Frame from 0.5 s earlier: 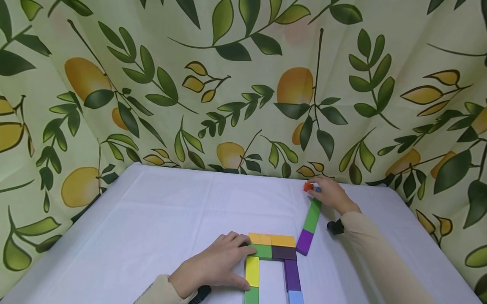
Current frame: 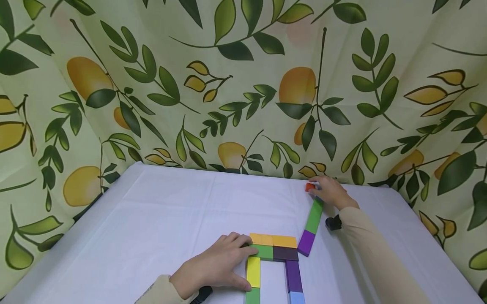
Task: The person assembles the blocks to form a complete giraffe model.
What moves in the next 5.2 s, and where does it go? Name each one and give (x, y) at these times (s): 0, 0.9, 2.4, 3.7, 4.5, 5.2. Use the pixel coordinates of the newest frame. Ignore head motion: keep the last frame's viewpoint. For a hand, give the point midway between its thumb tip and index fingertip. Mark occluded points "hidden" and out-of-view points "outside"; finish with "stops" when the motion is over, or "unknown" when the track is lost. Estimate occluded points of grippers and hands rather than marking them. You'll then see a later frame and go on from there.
small red cube block: (310, 187) (317, 184) (325, 186) stops
right hand: (313, 188) (320, 184) (330, 188) (329, 195) (343, 193) (347, 187)

